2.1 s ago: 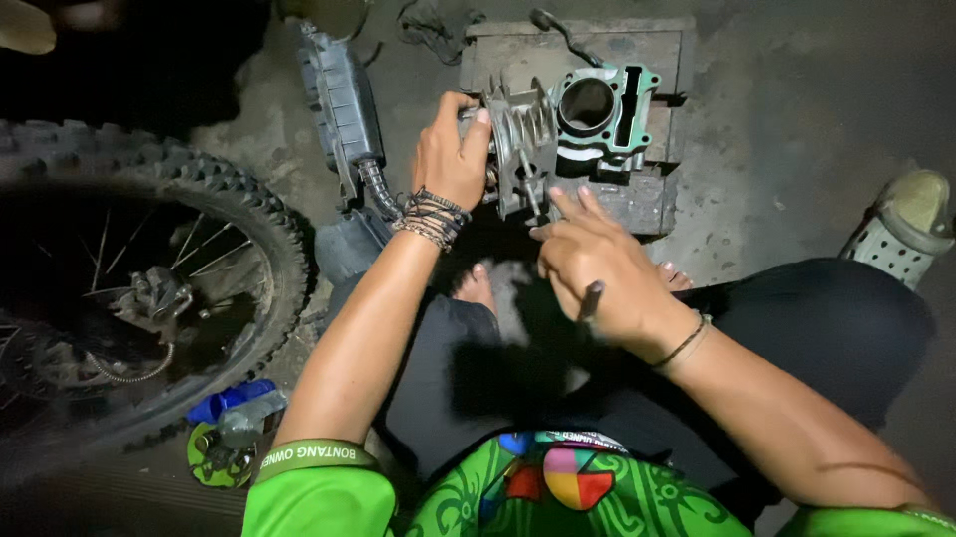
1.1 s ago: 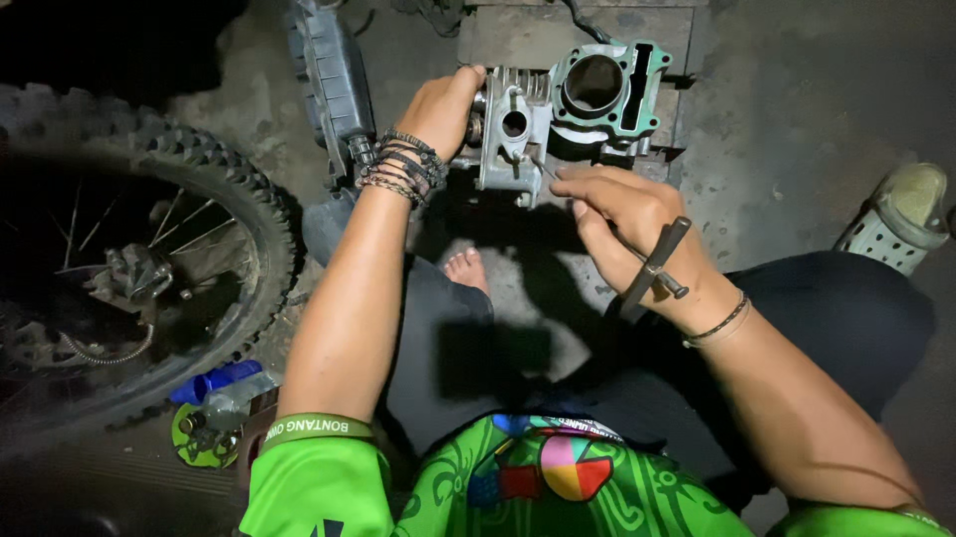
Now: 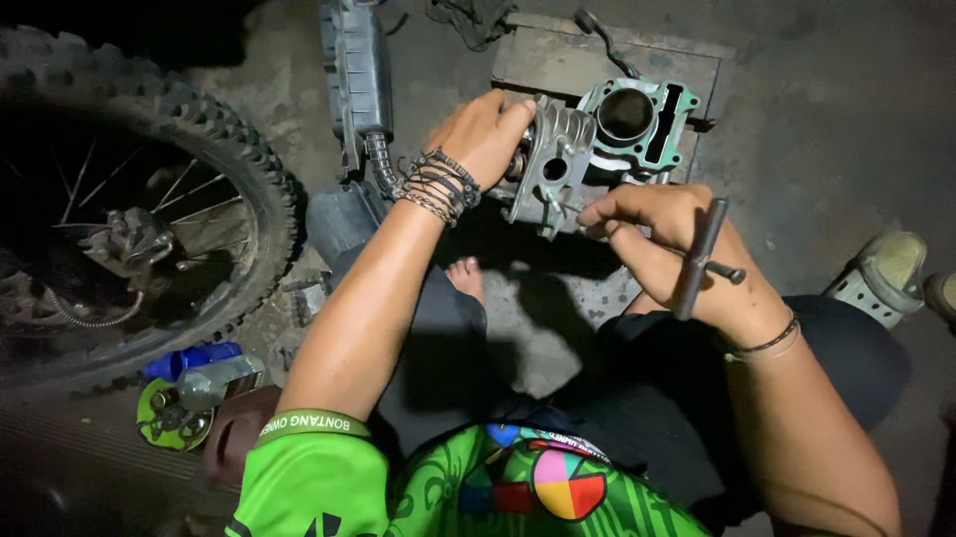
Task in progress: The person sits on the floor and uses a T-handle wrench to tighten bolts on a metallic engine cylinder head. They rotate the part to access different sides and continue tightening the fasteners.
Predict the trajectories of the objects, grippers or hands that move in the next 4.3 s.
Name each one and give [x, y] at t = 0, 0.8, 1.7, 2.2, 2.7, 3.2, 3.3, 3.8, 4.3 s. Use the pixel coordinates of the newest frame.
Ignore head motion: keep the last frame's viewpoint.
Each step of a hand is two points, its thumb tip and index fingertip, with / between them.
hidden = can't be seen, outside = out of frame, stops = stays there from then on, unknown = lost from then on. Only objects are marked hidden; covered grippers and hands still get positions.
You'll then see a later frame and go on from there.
finned metal cylinder head: [548, 164] [560, 169] stops
metal T-handle wrench: [657, 245] [640, 263] [645, 259] [650, 257] [667, 260] [669, 256] [667, 258] [661, 248] [667, 250]
left hand: [528, 103]/[500, 137] [539, 109]/[507, 110] [542, 112]/[506, 112] [543, 112]/[507, 110] [541, 110]/[511, 119] [541, 111]/[511, 119] [544, 109]/[510, 121] [545, 113]/[507, 107] [546, 111]/[512, 126]
right hand: [620, 228]/[585, 229] [600, 253]/[588, 247] [601, 249]/[592, 257] [605, 242]/[596, 261] [620, 236]/[608, 241] [621, 234]/[607, 243] [627, 238]/[605, 248] [610, 221]/[599, 241] [615, 231]/[608, 250]

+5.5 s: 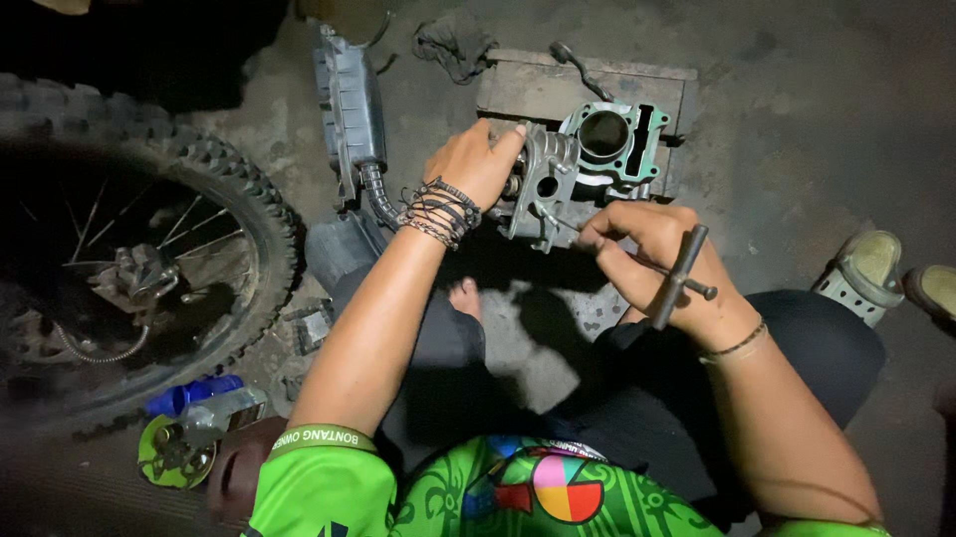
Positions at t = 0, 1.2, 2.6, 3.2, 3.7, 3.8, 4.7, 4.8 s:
metal T-handle wrench: [633, 257] [618, 231] [620, 240] [619, 243] [621, 249] [624, 246] [618, 250] [610, 260]
left hand: [527, 127]/[487, 129] [522, 113]/[497, 148] [508, 110]/[483, 156] [508, 110]/[486, 153] [511, 108]/[476, 144] [511, 108]/[481, 148] [509, 111]/[481, 155] [509, 108]/[488, 158]
right hand: [601, 242]/[588, 243] [589, 211]/[571, 199] [597, 222]/[571, 208] [595, 223]/[566, 210] [593, 221]/[568, 210] [597, 223]/[567, 216] [596, 231]/[568, 211] [586, 240]/[560, 219]

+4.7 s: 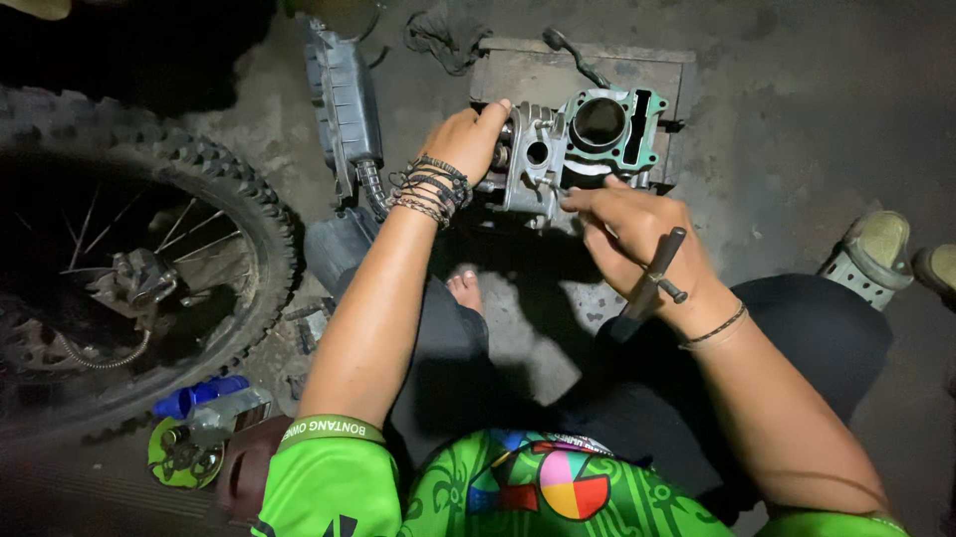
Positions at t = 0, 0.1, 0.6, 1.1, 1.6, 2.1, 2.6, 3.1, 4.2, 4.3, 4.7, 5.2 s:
finned metal cylinder head: [530, 160] [532, 158] [529, 161] [535, 159] [539, 163] [542, 165] [541, 162] [541, 170] [542, 180] [542, 180] [535, 173] [525, 170]
metal T-handle wrench: [617, 240] [609, 250] [622, 240] [630, 226] [626, 229] [607, 255] [622, 243] [638, 232] [656, 198] [654, 201] [677, 201] [643, 237]
left hand: [503, 100]/[476, 147] [503, 98]/[484, 150] [502, 100]/[472, 139] [517, 100]/[488, 132] [518, 105]/[483, 131] [520, 104]/[479, 130] [518, 107]/[487, 138] [523, 114]/[487, 135] [529, 121]/[484, 126] [530, 120]/[485, 125] [524, 117]/[491, 131] [511, 117]/[488, 136]
right hand: [594, 221]/[566, 202] [585, 231]/[558, 210] [589, 217]/[563, 197] [597, 202]/[575, 195] [595, 208]/[571, 201] [581, 234]/[565, 217] [590, 224]/[583, 205] [602, 211]/[595, 196] [599, 199]/[592, 184] [595, 200]/[585, 189] [611, 195]/[604, 177] [598, 216]/[588, 206]

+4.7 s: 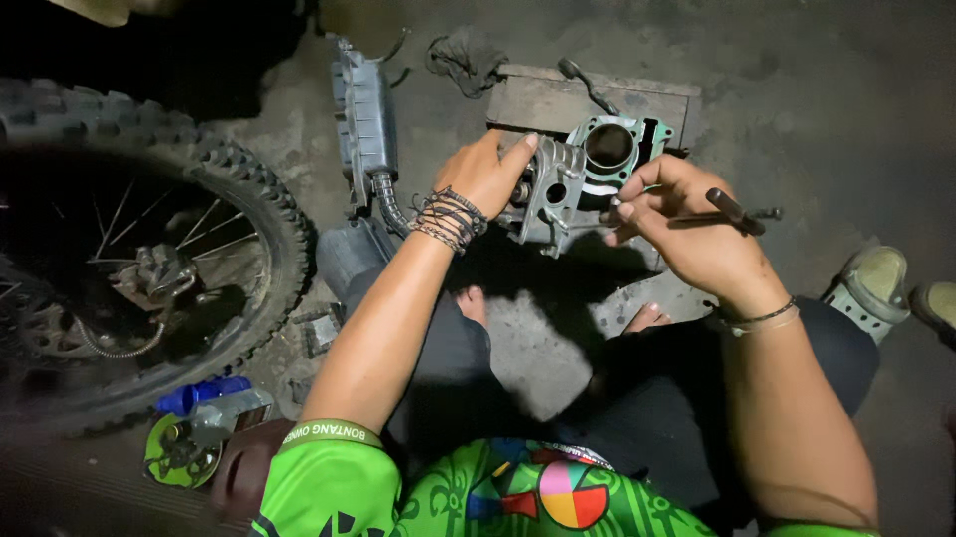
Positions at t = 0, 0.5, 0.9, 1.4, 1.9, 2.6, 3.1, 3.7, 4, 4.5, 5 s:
finned metal cylinder head: [547, 189] [537, 187] [518, 191] [522, 202] [517, 205] [517, 204] [517, 202] [519, 204] [516, 202] [523, 201] [532, 204]
metal T-handle wrench: [680, 221] [647, 253] [655, 254] [646, 260] [655, 247] [645, 252] [648, 253] [645, 258] [631, 271] [622, 281] [613, 281]
left hand: [539, 137]/[507, 149] [527, 136]/[503, 153] [499, 151]/[503, 156] [505, 159]/[509, 159] [502, 165]/[514, 157] [501, 162]/[513, 155] [505, 163]/[512, 156] [504, 162]/[513, 157] [501, 158]/[511, 154] [509, 159]/[515, 157] [518, 161]/[514, 157]
right hand: [618, 213]/[612, 196] [605, 232]/[596, 221] [615, 223]/[601, 212] [605, 230]/[591, 221] [604, 224]/[592, 213] [594, 224]/[583, 215] [594, 224]/[582, 220] [596, 228]/[584, 221] [589, 239]/[573, 233] [578, 247]/[566, 241] [579, 243]/[567, 241]

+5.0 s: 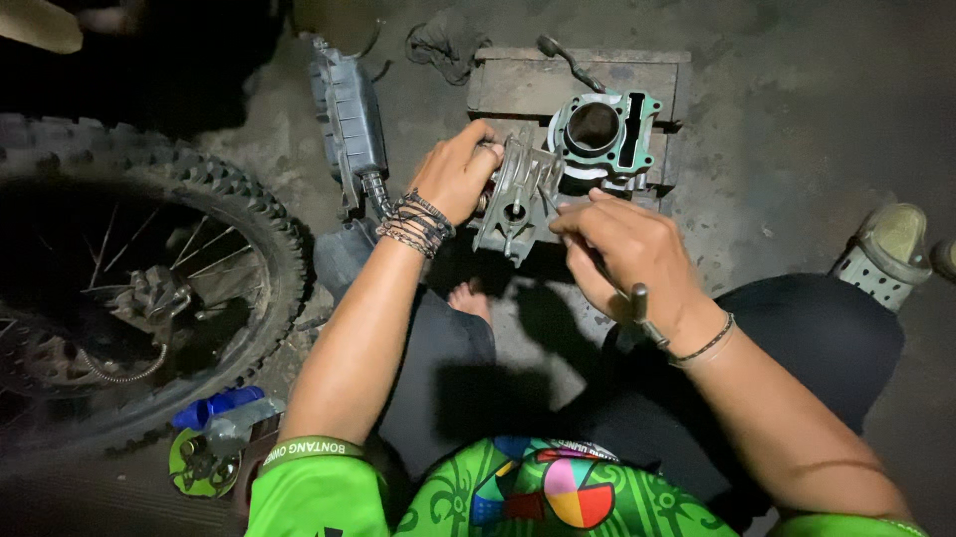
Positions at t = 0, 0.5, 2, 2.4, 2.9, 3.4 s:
finned metal cylinder head: [518, 195] [519, 196] [518, 211] [512, 215] [504, 217] [506, 229]
metal T-handle wrench: [603, 274] [631, 265] [682, 236] [686, 236] [686, 240] [679, 243]
left hand: [499, 152]/[496, 147] [500, 154]/[500, 146] [506, 193]/[524, 147] [501, 197]/[515, 167] [504, 194]/[518, 170] [510, 211]/[524, 181]
right hand: [565, 236]/[553, 235] [587, 234]/[569, 233] [638, 205]/[620, 197] [639, 206]/[628, 199] [631, 213]/[615, 201] [633, 225]/[617, 217]

